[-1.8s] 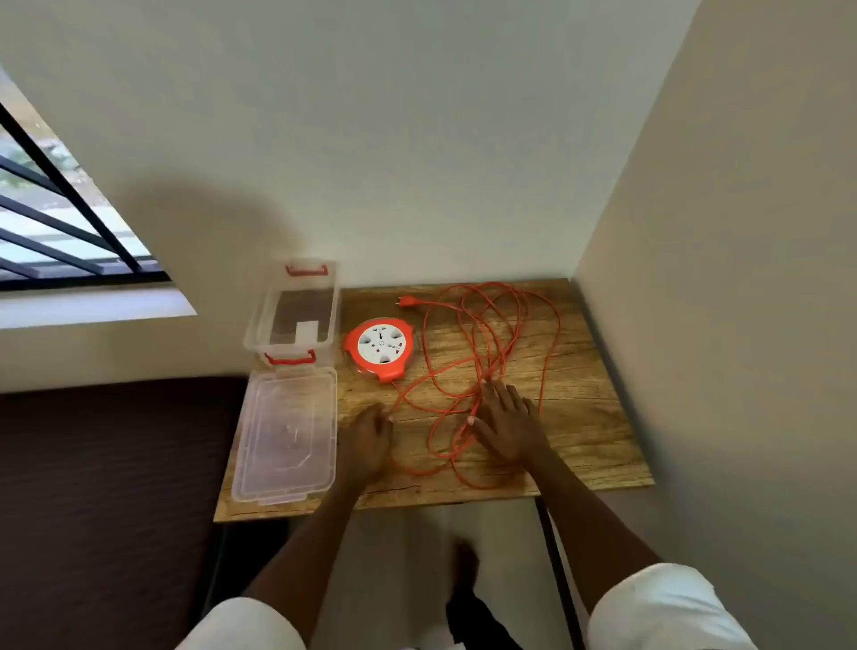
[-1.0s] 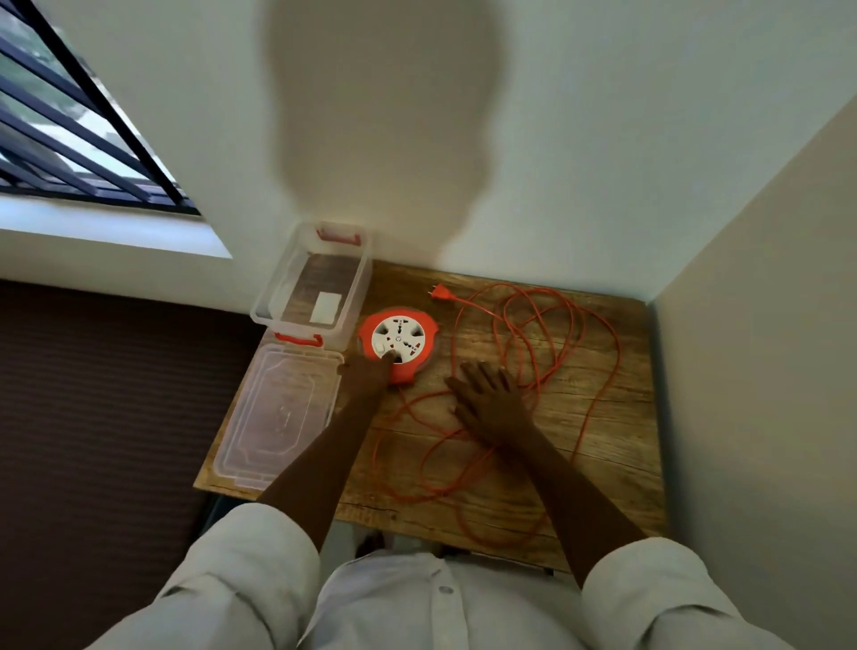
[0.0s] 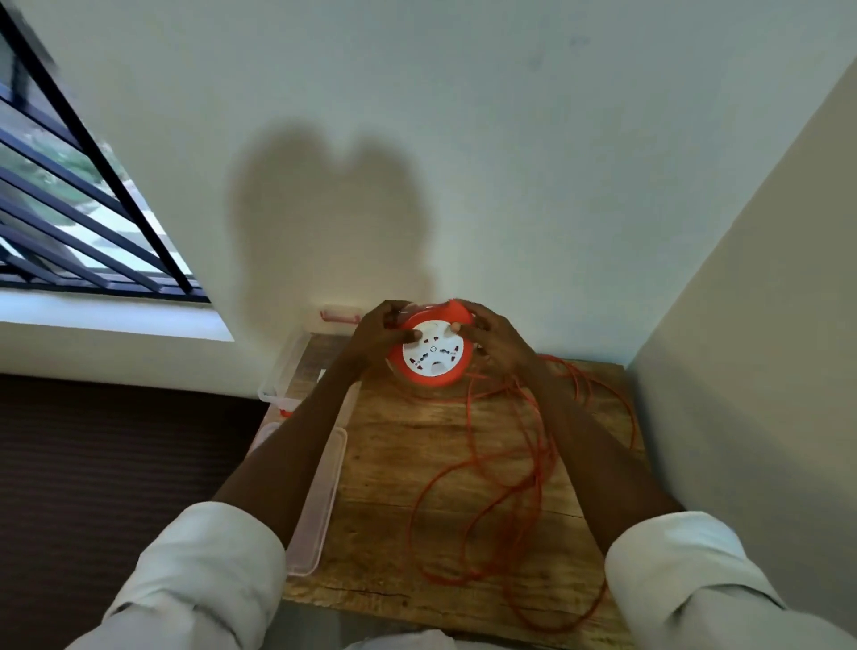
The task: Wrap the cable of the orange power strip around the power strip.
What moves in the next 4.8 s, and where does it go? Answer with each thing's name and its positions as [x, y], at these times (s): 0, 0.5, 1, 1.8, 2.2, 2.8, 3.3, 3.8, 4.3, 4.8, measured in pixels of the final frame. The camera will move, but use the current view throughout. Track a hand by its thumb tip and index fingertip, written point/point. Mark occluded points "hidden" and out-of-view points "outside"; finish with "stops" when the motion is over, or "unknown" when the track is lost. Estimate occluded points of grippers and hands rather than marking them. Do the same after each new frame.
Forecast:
orange round power strip with cable: [433, 348] [457, 315] [519, 308] [508, 347] [524, 319] [511, 303] [514, 329] [543, 312] [505, 310] [501, 330]
left hand: [421, 333]/[410, 307] [396, 345]/[407, 361] [490, 316]/[490, 306] [494, 333]/[493, 327] [502, 324]/[499, 314] [490, 306]/[485, 302] [497, 317]/[493, 314] [529, 329]/[521, 313] [478, 313]/[478, 303] [484, 319]/[482, 312]
right hand: [453, 326]/[454, 302] [482, 296]/[491, 283] [548, 295]/[552, 285] [542, 378]/[504, 360] [508, 326]/[532, 293] [542, 303]/[543, 304] [533, 344]/[495, 325] [546, 291]/[555, 320] [544, 339]/[510, 307] [520, 348]/[483, 329]

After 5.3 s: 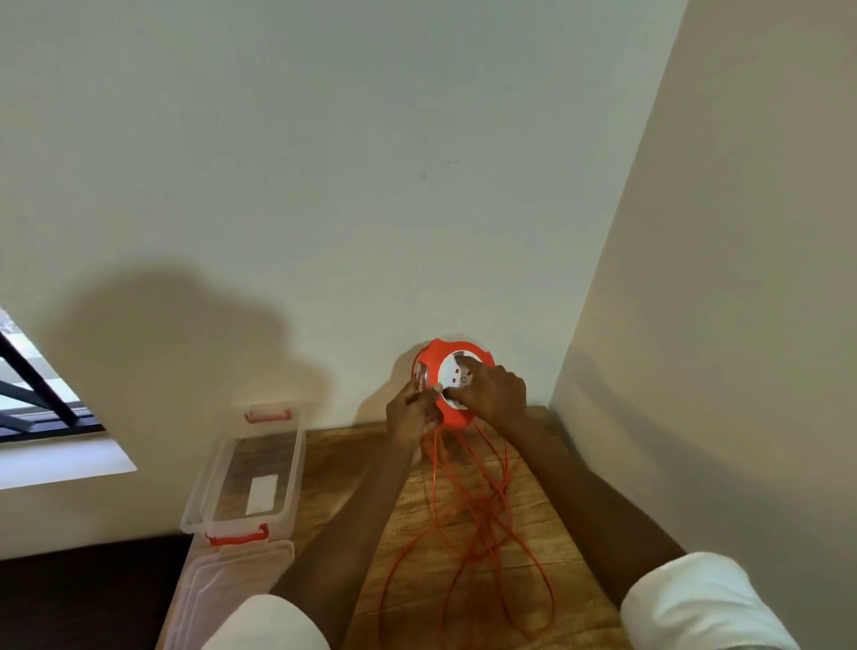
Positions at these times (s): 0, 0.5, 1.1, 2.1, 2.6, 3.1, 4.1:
orange round power strip with cable: [453, 379] [448, 373] [438, 394] [440, 397] [441, 406] [454, 386] [461, 382]
left hand: [441, 387]/[431, 376] [430, 380]/[422, 373] [422, 379]/[416, 384] [415, 392]/[414, 392] [420, 394]/[419, 393] [443, 404]/[431, 386] [376, 385]/[382, 393]
right hand: [445, 387]/[462, 356] [468, 372]/[471, 376] [458, 409]/[425, 390] [461, 400]/[440, 391] [468, 418]/[427, 412] [442, 377]/[470, 367] [487, 352]/[481, 361]

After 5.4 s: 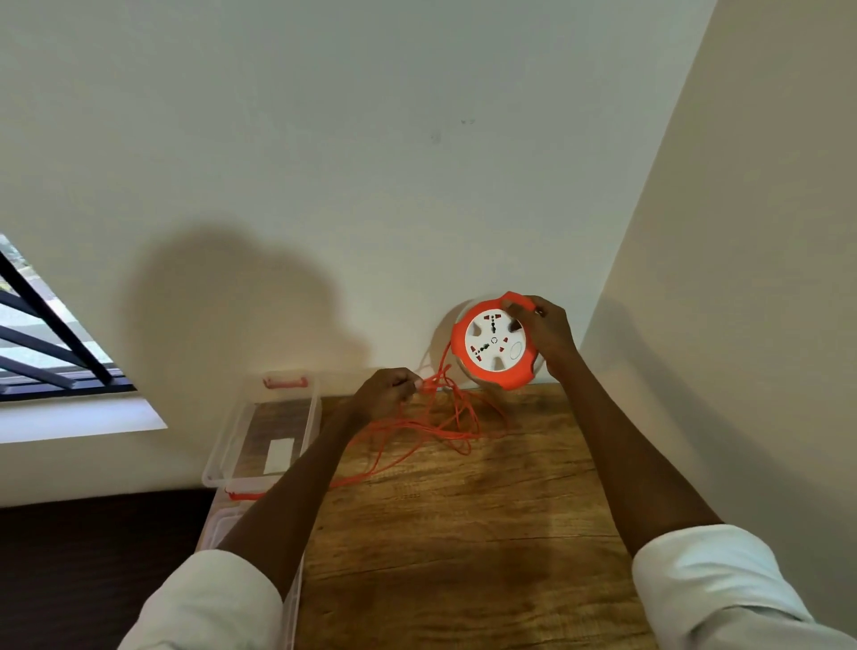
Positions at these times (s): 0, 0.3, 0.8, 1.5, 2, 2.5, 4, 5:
orange round power strip with cable: [494, 340] [474, 326] [467, 356] [450, 422] [434, 417] [415, 426] [466, 409] [446, 421]
left hand: [419, 382]/[418, 394] [427, 392]/[429, 390] [404, 359]/[409, 351] [409, 370]/[399, 374] [423, 401]/[404, 386] [402, 412]/[386, 396] [368, 437]/[373, 441] [362, 459]/[365, 458]
right hand: [507, 300]/[510, 306] [476, 296]/[481, 283] [453, 335]/[438, 321] [449, 381]/[435, 382] [447, 379]/[431, 382] [450, 385]/[440, 386] [484, 393]/[481, 390] [465, 410]/[459, 415]

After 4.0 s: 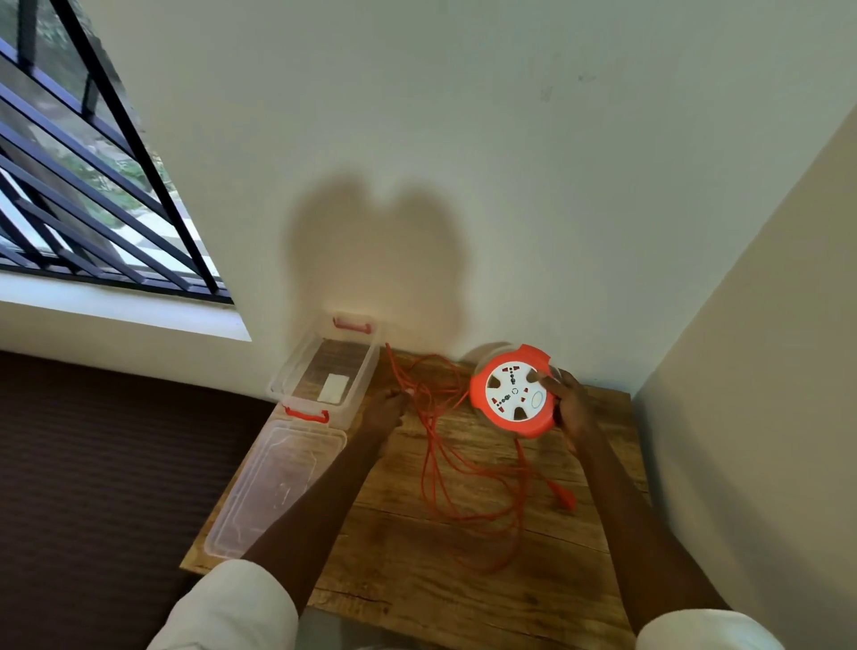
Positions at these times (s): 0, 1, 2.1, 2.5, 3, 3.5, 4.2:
orange round power strip with cable: [514, 391] [492, 398] [472, 424] [450, 415] [418, 423] [387, 397] [441, 321]
left hand: [412, 393]/[415, 397] [402, 411]/[405, 411] [418, 396]/[426, 388] [420, 393]/[428, 389] [402, 395]/[398, 398] [373, 376]/[359, 368] [406, 317]/[408, 305]
right hand: [536, 380]/[535, 376] [513, 392]/[507, 396] [493, 410]/[492, 405] [472, 406]/[472, 398] [471, 385]/[467, 382] [434, 395]/[423, 381] [467, 297]/[465, 287]

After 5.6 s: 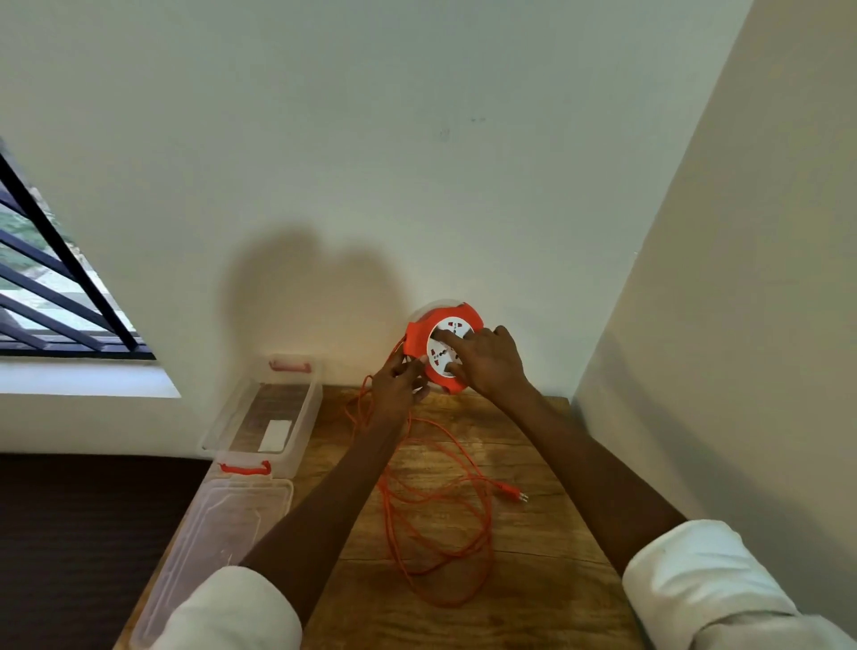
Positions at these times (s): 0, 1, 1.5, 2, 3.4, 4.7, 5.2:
orange round power strip with cable: [445, 347] [424, 376] [432, 392] [442, 382] [426, 398] [415, 439] [425, 397]
left hand: [425, 360]/[415, 342] [398, 379]/[401, 379] [407, 380]/[410, 378] [424, 400]/[414, 381] [411, 409]/[405, 396] [389, 416]/[392, 421] [400, 406]/[403, 401]
right hand: [445, 364]/[440, 327] [448, 398]/[432, 380] [445, 404]/[416, 377] [438, 365]/[447, 383] [415, 382]/[439, 383] [455, 448]/[413, 438] [415, 409]/[425, 371]

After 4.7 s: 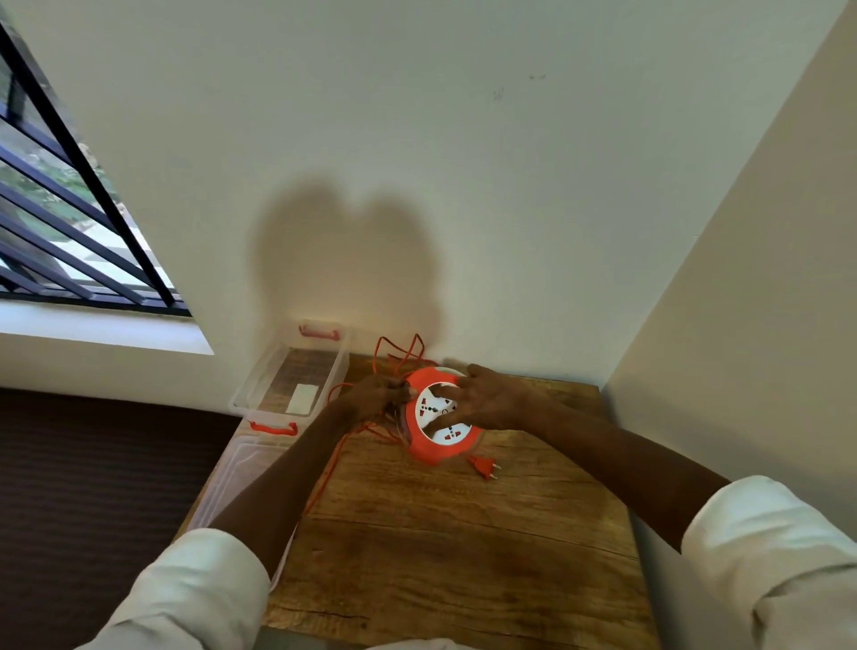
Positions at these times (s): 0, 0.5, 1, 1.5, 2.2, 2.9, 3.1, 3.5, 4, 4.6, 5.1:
orange round power strip with cable: [441, 414] [454, 373] [462, 375] [476, 360] [475, 386] [463, 387] [453, 382] [406, 356] [393, 348] [387, 359] [414, 396]
left hand: [417, 390]/[419, 395] [429, 380]/[431, 375] [430, 382]/[439, 384] [395, 352]/[397, 358] [435, 364]/[442, 371] [450, 361]/[435, 366] [433, 359]/[430, 370] [378, 351]/[384, 357] [375, 347]/[369, 351] [367, 353]/[366, 355] [383, 381]/[392, 398]
right hand: [480, 427]/[439, 414] [443, 385]/[456, 347] [449, 363]/[480, 351] [464, 352]/[493, 339] [470, 400]/[484, 364] [460, 403]/[471, 377] [474, 387]/[466, 371] [508, 367]/[503, 374] [421, 404]/[411, 401] [441, 387]/[433, 381] [447, 384]/[442, 389]

